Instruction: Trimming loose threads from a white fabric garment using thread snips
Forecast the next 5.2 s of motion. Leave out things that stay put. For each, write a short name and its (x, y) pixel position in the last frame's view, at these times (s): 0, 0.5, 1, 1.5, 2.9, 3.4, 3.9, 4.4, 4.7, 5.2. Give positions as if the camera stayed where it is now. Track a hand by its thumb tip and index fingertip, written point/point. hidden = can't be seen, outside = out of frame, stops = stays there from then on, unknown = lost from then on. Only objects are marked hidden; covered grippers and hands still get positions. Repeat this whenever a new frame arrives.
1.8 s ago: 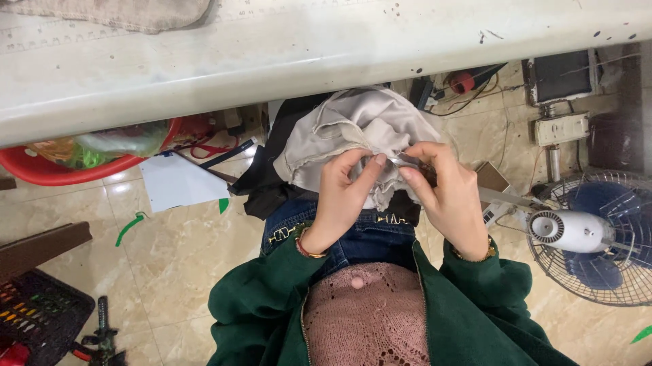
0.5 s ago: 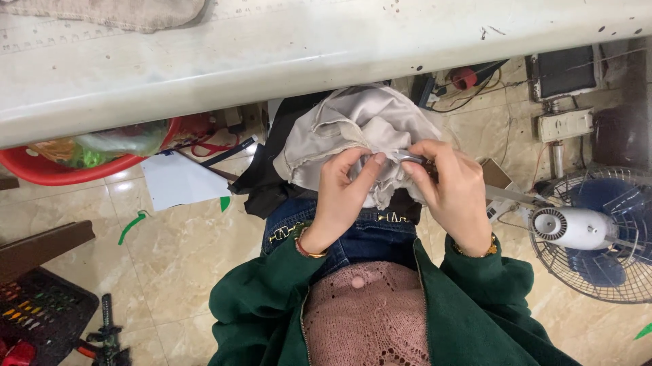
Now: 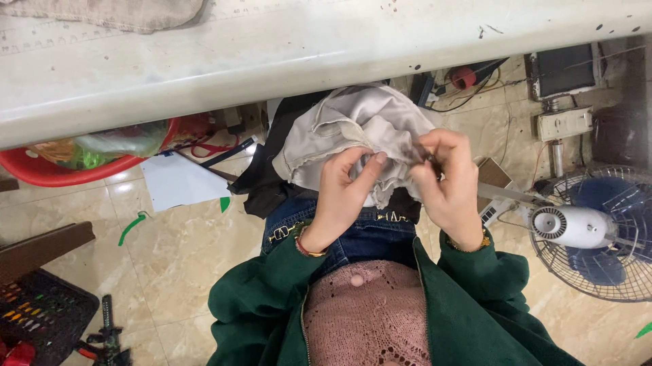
metal thread snips: (430, 160) (420, 165) (416, 167) (448, 163) (428, 177) (416, 176) (474, 155) (422, 163) (416, 162) (450, 163)
left hand: (383, 157)/(381, 166) (385, 157)/(390, 161) (382, 157)/(380, 177) (379, 159)/(384, 177) (378, 149)/(391, 154) (383, 154)/(394, 156) (370, 147)/(378, 159) (373, 146)/(385, 156) stops
right hand: (415, 159)/(423, 142) (388, 156)/(392, 152) (389, 159)/(390, 158) (463, 117)/(458, 119) (392, 164)/(397, 156) (388, 157)/(394, 154) (461, 134)/(466, 135) (401, 168)/(417, 156) (398, 168)/(413, 156) (418, 154)/(432, 146)

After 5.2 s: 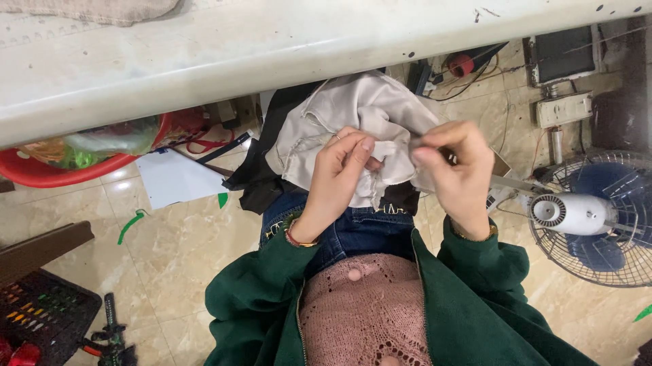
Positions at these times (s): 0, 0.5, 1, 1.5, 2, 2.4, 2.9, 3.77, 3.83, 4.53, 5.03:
white fabric garment: (354, 127) (355, 127) (353, 127) (353, 125) (353, 121) (352, 128) (340, 148) (375, 136) (373, 136) (339, 185) (320, 141)
metal thread snips: (446, 155) (427, 150) (419, 163) (445, 137) (410, 168) (410, 191) (381, 183) (442, 161) (442, 161) (464, 260) (419, 150)
left hand: (368, 141)/(378, 149) (377, 152)/(371, 156) (382, 154)/(382, 150) (394, 162)/(376, 167) (394, 143)/(410, 134) (380, 177)/(367, 169) (285, 149)/(311, 152) (326, 143)/(323, 150) (341, 153)/(338, 155) (361, 261)/(341, 257) (381, 126)/(381, 133)
right hand: (413, 147)/(427, 137) (403, 141)/(396, 144) (384, 158)/(387, 152) (421, 121)/(418, 120) (386, 166)/(393, 162) (381, 171)/(386, 163) (354, 180)/(351, 158) (432, 139)/(435, 147) (433, 140)/(435, 147) (458, 151)/(439, 168) (397, 145)/(406, 128)

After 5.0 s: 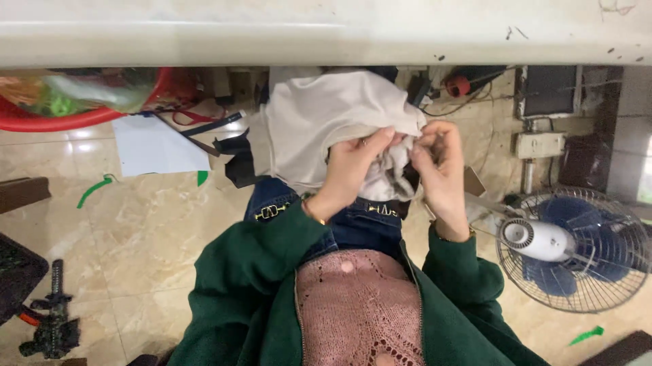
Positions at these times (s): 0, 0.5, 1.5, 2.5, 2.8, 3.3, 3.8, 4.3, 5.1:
white fabric garment: (338, 127) (337, 126) (354, 119) (346, 124) (346, 125) (342, 129) (342, 121) stops
metal thread snips: (433, 153) (428, 139) hidden (448, 129) (425, 133) (426, 132) (427, 131) (438, 138) (431, 147)
left hand: (405, 122)/(400, 130) (402, 122)/(407, 115) (410, 114)/(400, 115) (406, 117)/(396, 118) (409, 121)/(391, 127) (392, 132)/(379, 143) (416, 154)/(407, 143) (395, 131)/(400, 132) (395, 124)/(402, 128)
right hand: (412, 144)/(425, 129) (407, 124)/(410, 119) (443, 128)/(444, 122) (427, 120)/(439, 113) (397, 128)/(409, 114) (450, 98)/(447, 98) (409, 120)/(410, 121) (418, 124)/(419, 120) (401, 134)/(410, 129)

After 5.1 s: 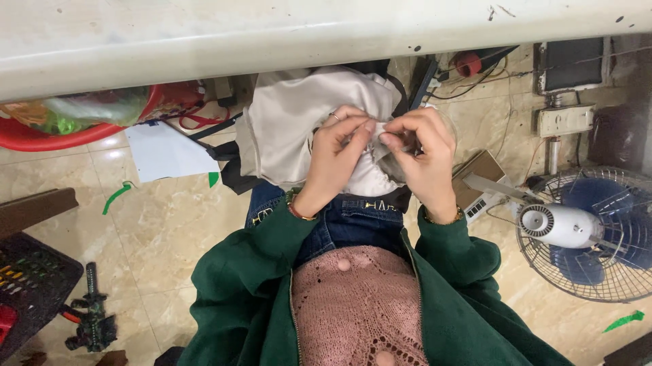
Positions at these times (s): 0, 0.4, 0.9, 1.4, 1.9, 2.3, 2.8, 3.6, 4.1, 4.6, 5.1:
metal thread snips: (412, 144) (421, 143) (424, 141) (427, 136) (395, 143) (393, 143) (394, 141) (432, 135) (411, 140) (416, 135) (424, 139)
left hand: (371, 123)/(380, 126) (372, 125)/(379, 131) (364, 118)/(373, 124) (358, 113)/(368, 116) (363, 119)/(373, 119) (362, 120)/(371, 120) (363, 119)/(371, 122) (362, 117)/(368, 132) (369, 122)/(375, 129) (363, 117)/(370, 126) (361, 118)/(366, 131)
right hand: (380, 133)/(387, 127) (405, 123)/(403, 126) (400, 129)/(421, 109) (421, 137)/(407, 123) (392, 152)/(387, 121) (389, 152)/(384, 122) (390, 148)/(386, 123) (412, 134)/(407, 115) (388, 129)/(392, 124) (407, 142)/(423, 115) (402, 120)/(404, 119)

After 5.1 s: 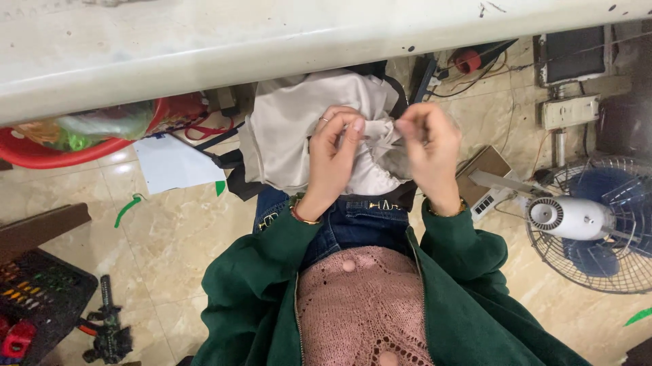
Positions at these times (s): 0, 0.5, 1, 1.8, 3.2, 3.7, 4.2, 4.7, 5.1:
metal thread snips: (423, 136) (412, 139) (416, 137) (373, 140) (395, 134) (391, 142) (403, 148) (390, 152) (405, 150)
left hand: (359, 119)/(365, 131) (356, 120)/(363, 134) (357, 121)/(363, 135) (355, 134)/(353, 142) (355, 122)/(360, 122) (370, 127)/(360, 138) (355, 128)/(359, 146) (361, 130)/(365, 141) (367, 133)/(367, 134)
right hand: (400, 118)/(402, 118) (401, 145)/(415, 125) (401, 130)/(407, 122) (360, 141)/(364, 131) (370, 126)/(380, 108) (376, 137)/(379, 128) (375, 141)/(382, 125) (372, 133)/(377, 131) (378, 135)/(385, 137)

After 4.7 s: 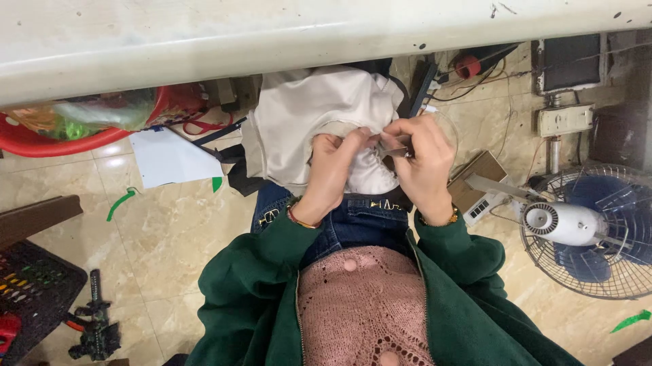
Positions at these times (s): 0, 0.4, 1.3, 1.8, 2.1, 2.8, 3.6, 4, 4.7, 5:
metal thread snips: (399, 149) (414, 147) (404, 144) (395, 135) (393, 135) (407, 145) (404, 144) (411, 137) (387, 142) (389, 141)
left hand: (371, 127)/(374, 137) (377, 129)/(376, 131) (366, 131)/(367, 145) (371, 137)/(372, 145) (370, 136)/(372, 148) (381, 131)/(376, 148) (375, 125)/(373, 138) (373, 132)/(363, 153) (374, 127)/(368, 143) (374, 129)/(369, 138)
right hand: (382, 130)/(387, 128) (387, 132)/(395, 135) (387, 148)/(397, 129) (384, 144)/(398, 143) (385, 141)/(397, 147) (383, 130)/(387, 123) (385, 127)/(385, 130) (397, 117)/(391, 119) (391, 146)/(377, 123) (391, 143)/(376, 113)

